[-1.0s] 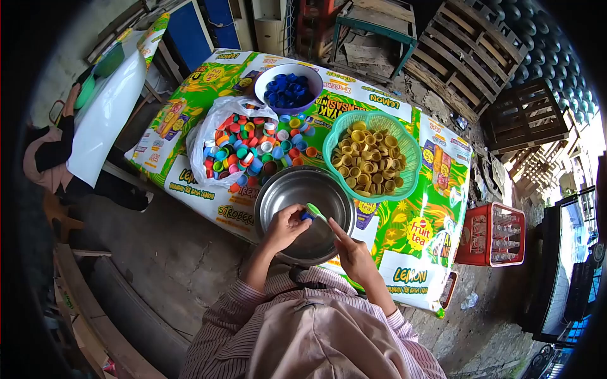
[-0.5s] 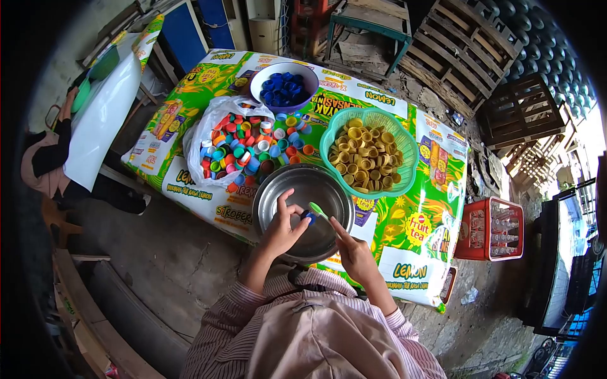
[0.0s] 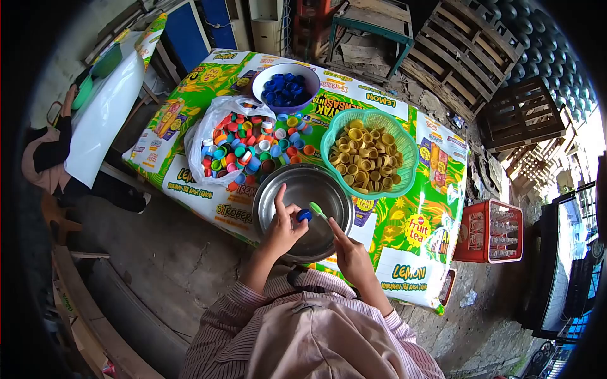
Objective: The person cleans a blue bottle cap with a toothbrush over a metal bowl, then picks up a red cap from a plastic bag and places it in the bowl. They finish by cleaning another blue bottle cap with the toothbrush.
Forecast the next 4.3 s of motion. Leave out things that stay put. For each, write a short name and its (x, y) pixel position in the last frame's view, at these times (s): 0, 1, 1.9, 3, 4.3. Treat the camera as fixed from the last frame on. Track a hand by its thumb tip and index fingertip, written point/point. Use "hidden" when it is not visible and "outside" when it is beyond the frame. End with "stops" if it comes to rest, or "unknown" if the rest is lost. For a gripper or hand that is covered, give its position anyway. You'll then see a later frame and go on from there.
left hand: (305, 222)/(283, 184) (298, 211)/(302, 203) (292, 206)/(303, 197) (294, 208)/(299, 202) (237, 128)/(239, 118)

